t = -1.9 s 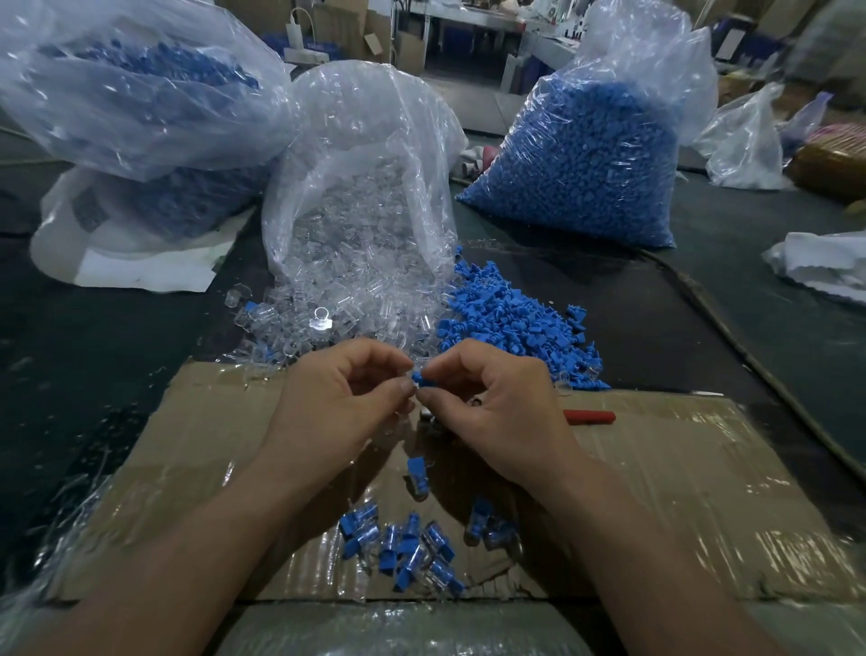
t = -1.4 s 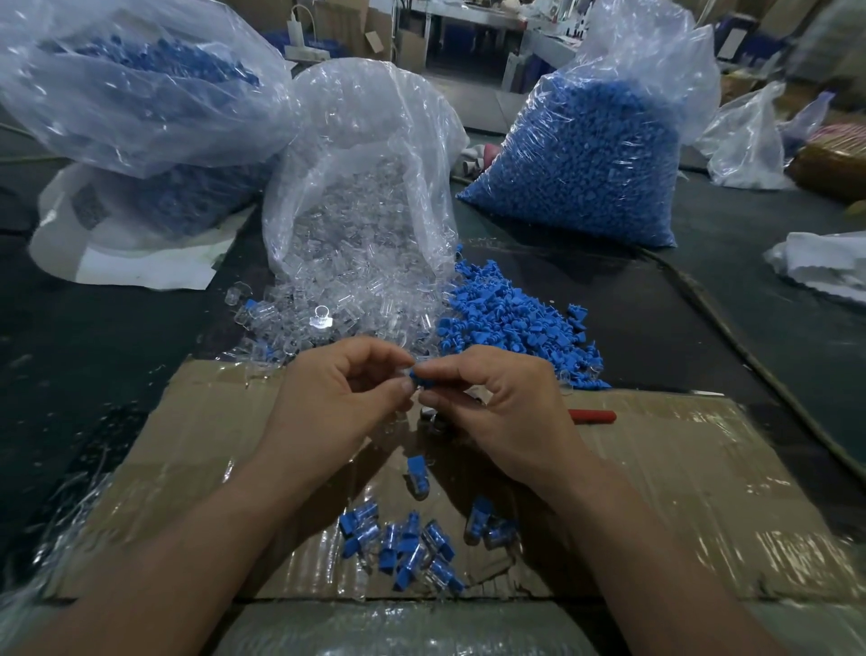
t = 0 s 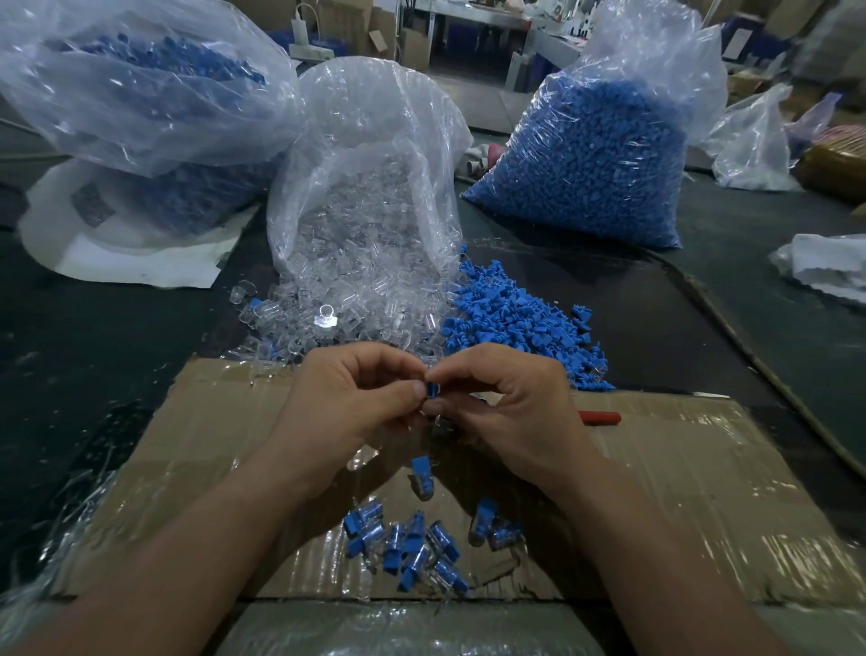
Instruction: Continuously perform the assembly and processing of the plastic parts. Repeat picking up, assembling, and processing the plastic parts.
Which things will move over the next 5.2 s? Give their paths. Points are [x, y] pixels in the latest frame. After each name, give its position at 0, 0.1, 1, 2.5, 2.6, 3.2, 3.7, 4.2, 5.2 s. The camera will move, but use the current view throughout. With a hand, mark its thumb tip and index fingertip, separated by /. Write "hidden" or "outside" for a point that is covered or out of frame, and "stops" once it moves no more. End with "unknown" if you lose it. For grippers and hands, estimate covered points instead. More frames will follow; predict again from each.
metal pliers with wrapped handle: [447, 422] [447, 422] [447, 422] [468, 373] [464, 375] [461, 375] [487, 371] [490, 413] [493, 405]
blue and clear plastic part: [430, 390] [430, 389] [419, 378] [403, 356] [403, 355] [404, 355] [402, 360] [407, 368] [436, 402]
left hand: [423, 394]/[432, 385] [426, 396]/[432, 386] [417, 390]/[422, 381] [395, 367]/[399, 359] [396, 369]/[400, 362] [397, 364]/[401, 358] [400, 367]/[392, 359] [403, 372]/[400, 370] [435, 414]/[433, 402]
right hand: [424, 402]/[419, 371] [425, 400]/[418, 370] [517, 412]/[521, 379] [481, 409]/[485, 382] [473, 413]/[478, 380] [467, 412]/[471, 386] [498, 404]/[493, 379] [505, 467]/[496, 398] [432, 413]/[420, 382]

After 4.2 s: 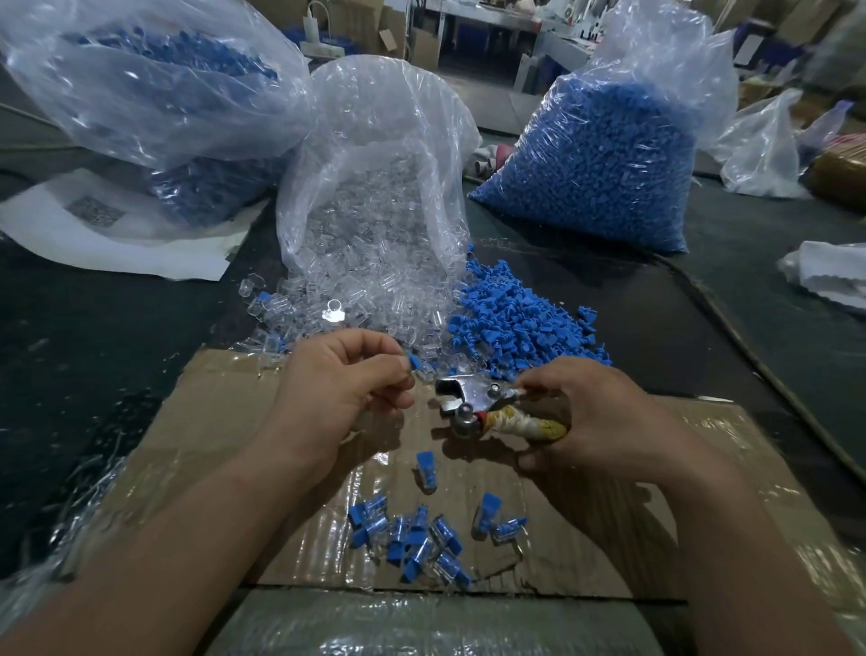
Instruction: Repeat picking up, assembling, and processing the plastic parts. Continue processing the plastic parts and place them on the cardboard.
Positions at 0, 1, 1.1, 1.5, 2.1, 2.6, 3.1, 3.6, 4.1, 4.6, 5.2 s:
metal pliers with wrapped handle: [494, 410] [497, 401] [497, 401] [491, 417] [489, 396] [466, 363] [461, 373] [455, 374] [482, 399] [485, 412] [481, 419]
blue and clear plastic part: [413, 363] [440, 398] [441, 400] [429, 383] [417, 362] [406, 345] [405, 345] [400, 345] [417, 361] [442, 478] [452, 509]
left hand: [409, 367]/[406, 364] [440, 408]/[438, 397] [439, 408]/[436, 395] [426, 392]/[427, 385] [409, 374]/[411, 364] [400, 356]/[402, 347] [405, 357]/[406, 350] [398, 355]/[404, 354] [412, 366]/[420, 359] [453, 468]/[461, 454] [388, 367]/[396, 329]
right hand: [507, 464]/[500, 396] [437, 408]/[425, 377] [437, 408]/[426, 373] [502, 426]/[503, 368] [520, 425]/[511, 408] [482, 410]/[488, 375] [465, 417]/[478, 399] [465, 419]/[469, 398] [508, 443]/[495, 400] [494, 478]/[492, 390] [489, 489]/[492, 401]

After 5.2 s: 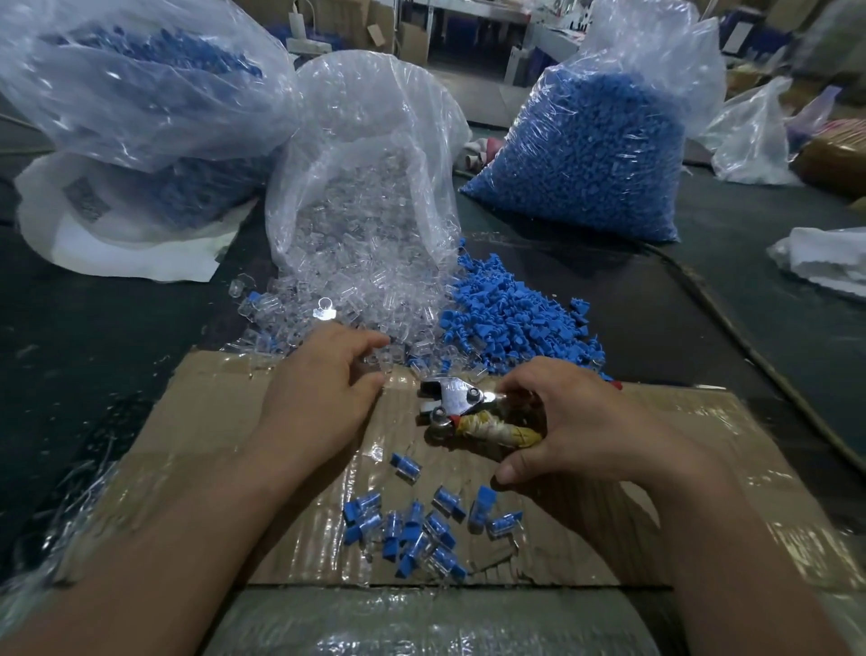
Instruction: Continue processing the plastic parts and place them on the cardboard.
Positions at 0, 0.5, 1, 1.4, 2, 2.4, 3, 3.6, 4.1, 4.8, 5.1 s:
metal pliers with wrapped handle: [476, 413] [482, 411] [484, 413] [494, 418] stops
blue and clear plastic part: hidden hidden [382, 372] [406, 359] [396, 351] [396, 353] [399, 355] [406, 361] [425, 369] [427, 379] [433, 382]
left hand: [382, 363]/[389, 325] [396, 367]/[396, 341] [394, 370]/[393, 358] [407, 363]/[418, 332] [398, 363]/[404, 336] [399, 363]/[398, 351] [399, 363]/[398, 350] [404, 367]/[403, 354] [426, 381]/[424, 365] [424, 387]/[421, 376] [420, 388]/[427, 381]
right hand: [486, 482]/[487, 394] [494, 479]/[492, 390] [487, 427]/[495, 392] [532, 340]/[524, 335] [523, 348]/[507, 323] [541, 344]/[517, 326] [532, 352]/[517, 344] [498, 339]/[501, 323] [425, 368]/[421, 357] [415, 396]/[411, 342] [423, 395]/[421, 345]

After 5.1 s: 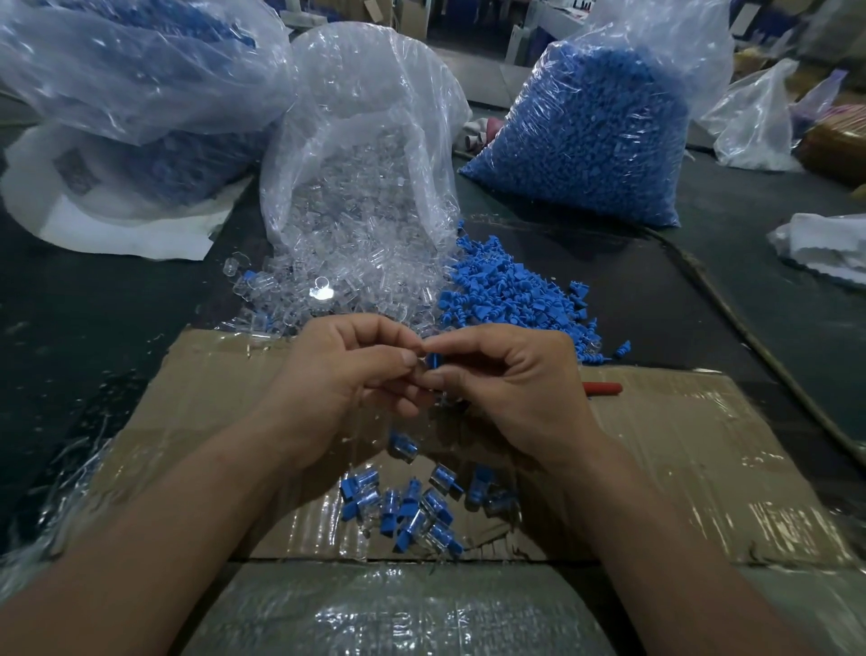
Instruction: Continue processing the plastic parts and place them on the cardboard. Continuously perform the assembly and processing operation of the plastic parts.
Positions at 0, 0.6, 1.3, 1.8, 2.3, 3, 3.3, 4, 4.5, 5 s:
metal pliers with wrapped handle: [599, 388] [599, 388] [485, 396] [483, 387] [490, 328] [461, 350] [462, 351] [460, 355] [458, 355] [477, 371]
blue and clear plastic part: [430, 361] [432, 364] [414, 344] [404, 338] [403, 328] [404, 327] [404, 328] [404, 333] [402, 331] [400, 321]
left hand: [417, 367]/[424, 360] [426, 374]/[431, 366] [409, 356]/[410, 351] [396, 349]/[398, 341] [395, 339]/[396, 331] [395, 334]/[398, 328] [395, 334]/[398, 327] [395, 338]/[401, 335] [396, 337]/[401, 334] [393, 332]/[397, 326]
right hand: [420, 375]/[419, 324] [421, 377]/[421, 322] [507, 391]/[513, 350] [506, 429]/[498, 387] [499, 375]/[504, 350] [455, 388]/[467, 353] [457, 387]/[466, 352] [457, 392]/[457, 371] [452, 391]/[462, 377] [485, 413]/[475, 372]

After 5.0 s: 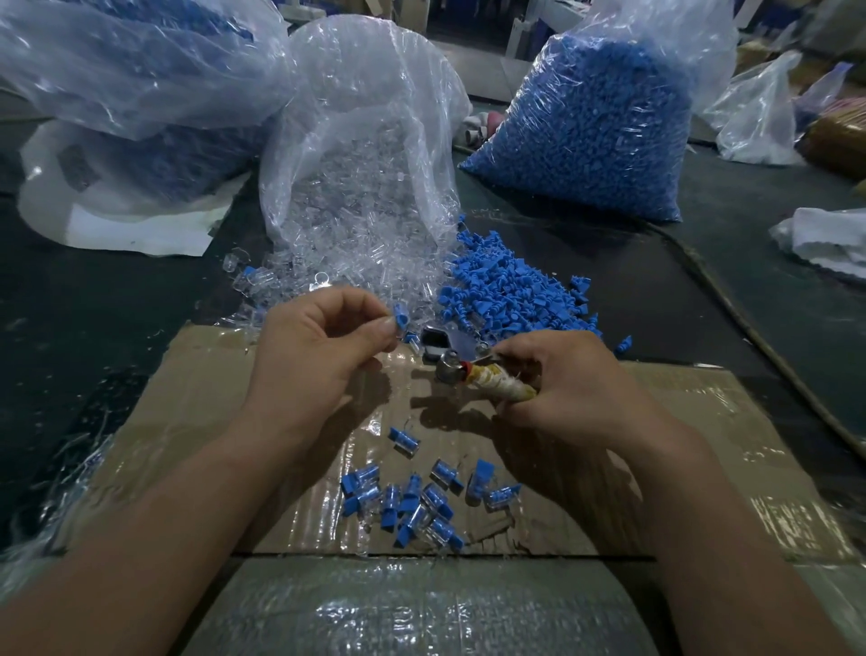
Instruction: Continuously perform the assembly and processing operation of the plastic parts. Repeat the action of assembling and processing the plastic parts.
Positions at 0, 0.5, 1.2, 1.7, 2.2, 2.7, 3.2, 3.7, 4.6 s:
metal pliers with wrapped handle: [478, 367] [482, 387] [479, 391] [482, 392] [479, 389] [489, 395] stops
blue and clear plastic part: [401, 317] [446, 406] [437, 479] stops
blue and clear plastic part: hidden hidden hidden hidden [372, 338] [384, 315] [402, 326] [409, 339] [424, 344]
left hand: [394, 328]/[397, 321] [441, 403]/[451, 388] [366, 327]/[365, 278] [378, 335]/[381, 325] [380, 334]/[382, 315] [382, 316]/[392, 311] [395, 338]/[407, 316] [404, 348]/[405, 338] [421, 357]/[433, 333]
right hand: [486, 408]/[476, 367] [466, 446]/[468, 372] [470, 432]/[470, 357] [474, 420]/[478, 361] [478, 389]/[485, 373] [548, 312]/[544, 321] [513, 328]/[501, 314] [514, 309]/[511, 302] [422, 343]/[426, 342]

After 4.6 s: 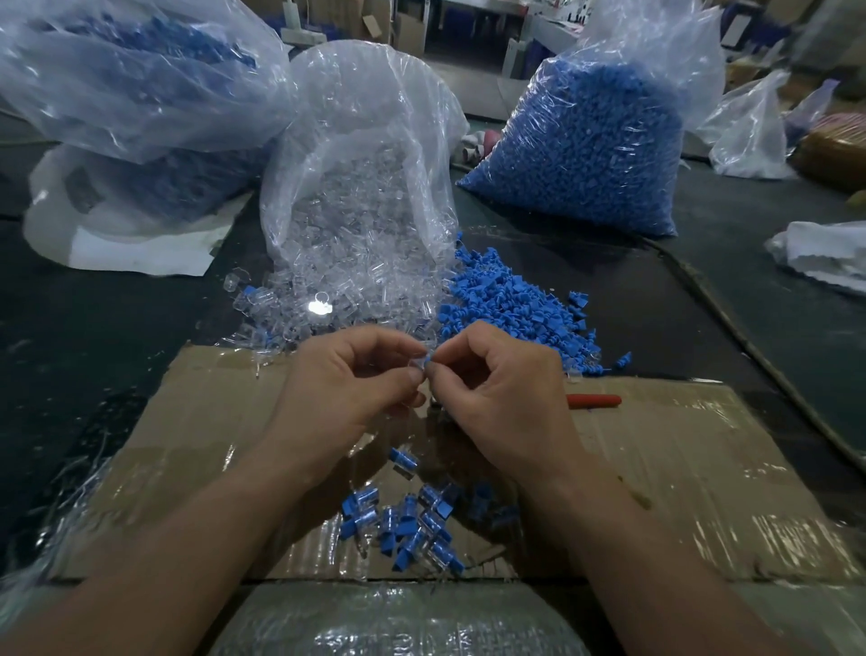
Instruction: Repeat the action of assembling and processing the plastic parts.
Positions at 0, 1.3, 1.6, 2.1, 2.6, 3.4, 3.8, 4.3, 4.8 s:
metal pliers with wrapped handle: [590, 400] [590, 400] [590, 400] [590, 400] [490, 413] [487, 337] [458, 355] [452, 362] [450, 362]
blue and clear plastic part: [422, 364] [429, 372] [428, 379] [411, 360] [399, 350] [395, 338] stops
left hand: [420, 376]/[431, 353] [418, 381]/[431, 367] [422, 387]/[431, 372] [405, 370]/[410, 359] [393, 362]/[395, 351] [387, 348]/[389, 338] stops
right hand: [421, 363]/[424, 361] [432, 375]/[421, 347] [429, 382]/[421, 354] [485, 380]/[486, 359] [502, 467]/[498, 389] [500, 386]/[501, 357] [470, 396]/[473, 358] [457, 403]/[458, 378] [453, 400]/[454, 374]

